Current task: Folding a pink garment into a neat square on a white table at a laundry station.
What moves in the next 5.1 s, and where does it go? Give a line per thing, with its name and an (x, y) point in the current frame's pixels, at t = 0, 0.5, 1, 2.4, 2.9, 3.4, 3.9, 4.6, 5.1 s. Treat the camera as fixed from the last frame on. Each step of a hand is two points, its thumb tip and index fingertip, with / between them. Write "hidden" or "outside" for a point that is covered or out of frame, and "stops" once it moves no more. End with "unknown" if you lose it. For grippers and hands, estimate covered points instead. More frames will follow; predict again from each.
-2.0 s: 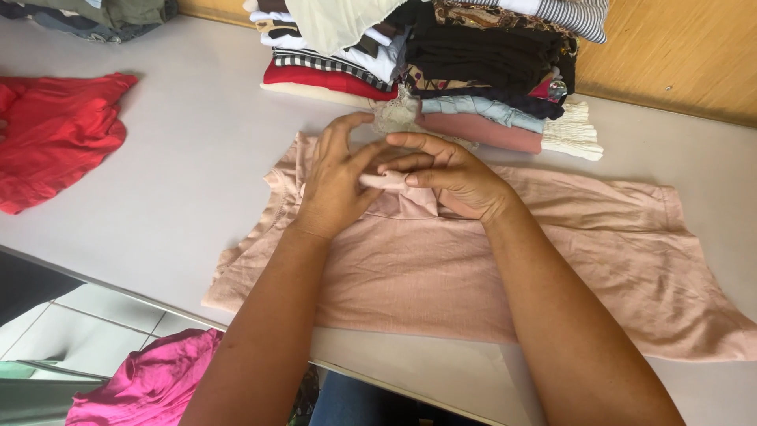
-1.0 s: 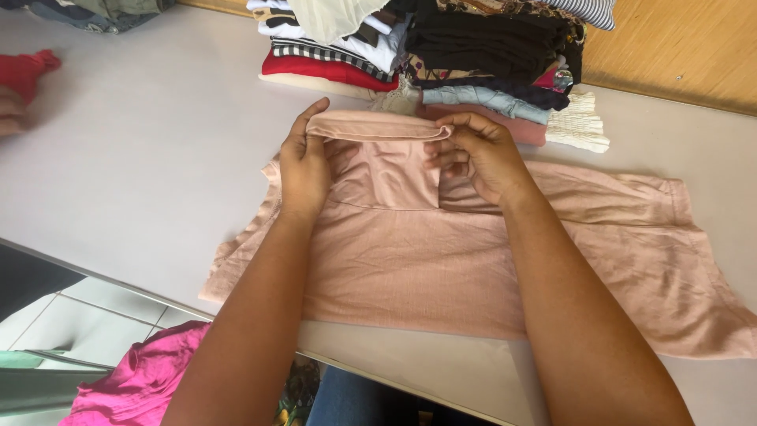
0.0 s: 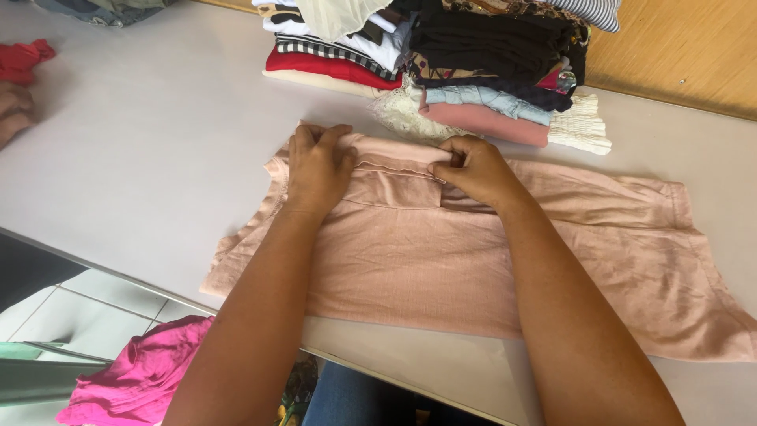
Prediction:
pale pink shirt: (459, 246) (461, 244) (468, 241) (461, 228) (460, 235) (452, 230) (374, 220) (385, 224) (458, 240)
left hand: (353, 157)/(346, 130) (349, 149)/(341, 139) (300, 248)/(307, 229) (406, 183)/(381, 152) (401, 186)/(376, 150) (388, 184)/(376, 164) (311, 135)/(347, 125) (309, 137)/(305, 134) (427, 190)/(439, 182)
right hand: (433, 177)/(434, 160) (433, 169)/(434, 154) (417, 261)/(423, 250) (581, 209)/(573, 187) (631, 213)/(660, 206) (631, 218)/(626, 185) (429, 104)/(429, 48) (395, 215)/(386, 178) (479, 226)/(460, 187)

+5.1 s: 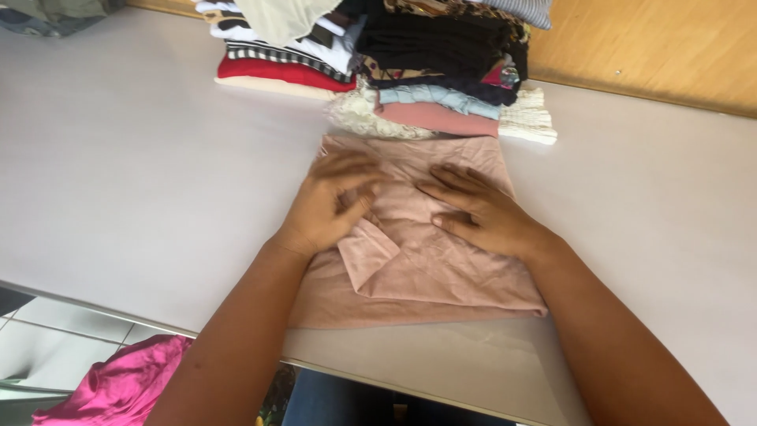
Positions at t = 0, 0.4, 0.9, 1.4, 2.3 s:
left hand: (379, 188)/(391, 180) (394, 230)/(362, 242) (367, 178)/(367, 180) (410, 180)/(390, 152) (377, 167)/(376, 150)
right hand: (434, 220)/(414, 183) (435, 217)/(419, 182) (436, 219)/(421, 180) (464, 185)/(471, 158) (454, 179)/(465, 156)

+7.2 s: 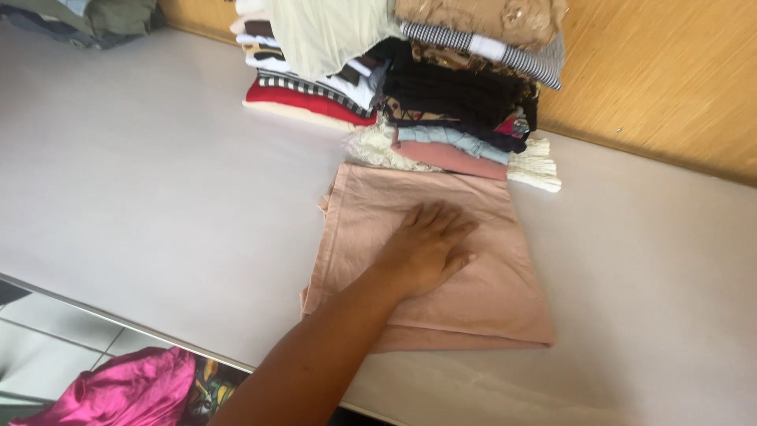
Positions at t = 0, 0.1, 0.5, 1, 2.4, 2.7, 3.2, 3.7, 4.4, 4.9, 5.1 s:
pale pink shirt: (432, 258) (432, 258) (432, 258) (432, 258) (432, 258) (432, 258) (435, 272) (421, 288) (400, 288) (395, 287) (393, 275)
left hand: (471, 256)/(474, 224) (459, 241)/(449, 207) (431, 236)/(419, 203) (426, 228)/(416, 200) (431, 235)/(424, 202) (432, 231)/(421, 202) (427, 222)/(406, 195) (370, 227)/(364, 208) (369, 247)/(373, 209) (374, 267)/(394, 248) (450, 421)/(438, 288)

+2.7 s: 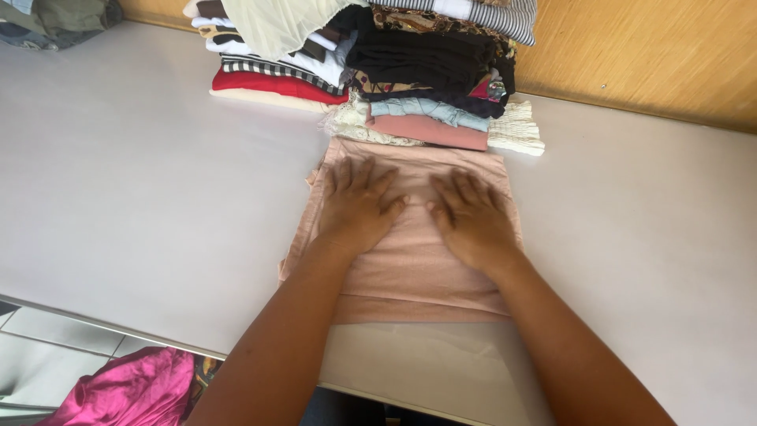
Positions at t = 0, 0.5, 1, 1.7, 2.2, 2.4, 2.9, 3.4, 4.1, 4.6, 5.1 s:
pale pink shirt: (409, 234) (414, 243) (400, 258) (375, 258) (369, 257) (363, 244) (338, 230) (360, 260) (367, 243) (364, 244) (355, 250)
left hand: (406, 201)/(395, 174) (400, 192)/(379, 168) (347, 203)/(339, 185) (343, 221)/(346, 184) (345, 239)/(364, 219) (410, 371)/(404, 251) (293, 305)/(314, 267) (266, 299)/(278, 280) (287, 217)/(273, 190) (287, 233)/(268, 185) (398, 321)/(383, 226)
right hand: (433, 206)/(433, 182) (484, 206)/(505, 193) (489, 210)/(489, 191) (412, 313)/(391, 267) (415, 322)/(370, 300) (410, 296)/(388, 290) (439, 277)/(413, 261) (487, 242)/(467, 241) (453, 213)/(448, 203) (450, 219)/(456, 169) (393, 291)/(390, 221)

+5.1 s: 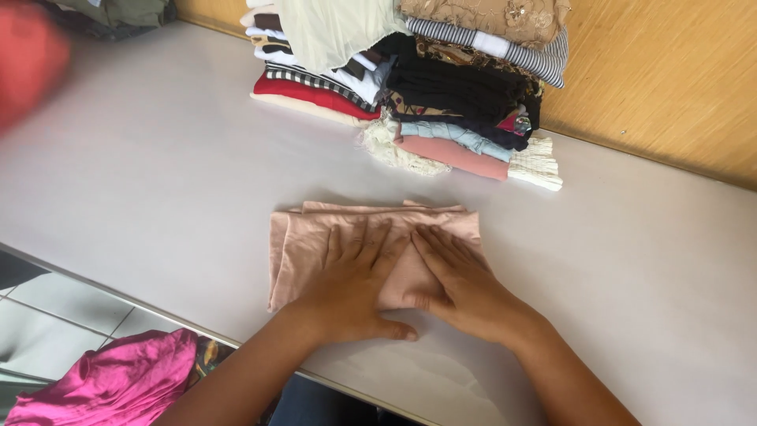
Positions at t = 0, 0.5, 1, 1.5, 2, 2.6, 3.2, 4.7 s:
pale pink shirt: (376, 254) (408, 255) (447, 222) (449, 230) (444, 236) (453, 251) (457, 252) (569, 153)
left hand: (411, 326)/(405, 235) (322, 254)/(342, 258) (424, 130)/(447, 103) (408, 215)/(413, 191) (402, 227)/(414, 200) (416, 240)/(427, 213) (423, 238)/(434, 218) (491, 195)/(507, 197)
right hand: (408, 297)/(411, 232) (391, 307)/(388, 246) (483, 223)/(472, 218) (491, 213)/(468, 251) (442, 242)/(440, 205) (494, 235)/(534, 213) (481, 225)/(500, 196) (596, 128)/(580, 121)

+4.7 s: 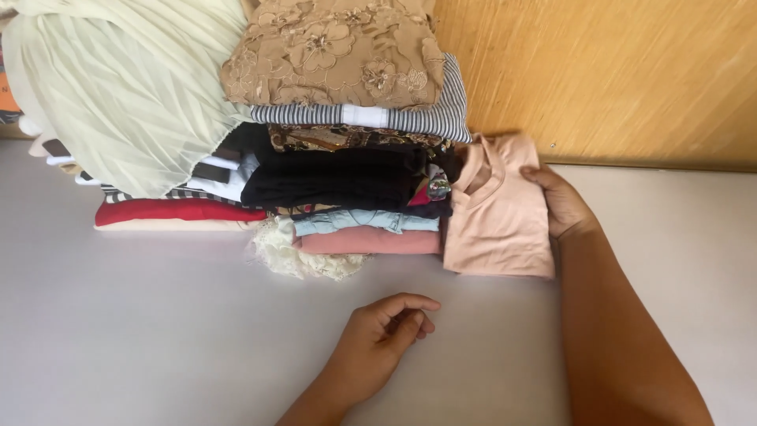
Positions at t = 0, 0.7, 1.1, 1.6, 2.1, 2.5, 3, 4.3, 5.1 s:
pale pink shirt: (499, 211) (489, 207) (493, 207) (486, 258) (486, 258) (486, 258) hidden hidden hidden
left hand: (416, 315)/(437, 309) (415, 317)/(436, 311) (413, 324)/(435, 316) (401, 384)/(410, 396) outside outside outside outside outside
right hand: (520, 172)/(501, 161) (454, 184)/(462, 160) (457, 187)/(462, 167) (427, 336)/(438, 286) outside/(388, 422) outside outside outside outside

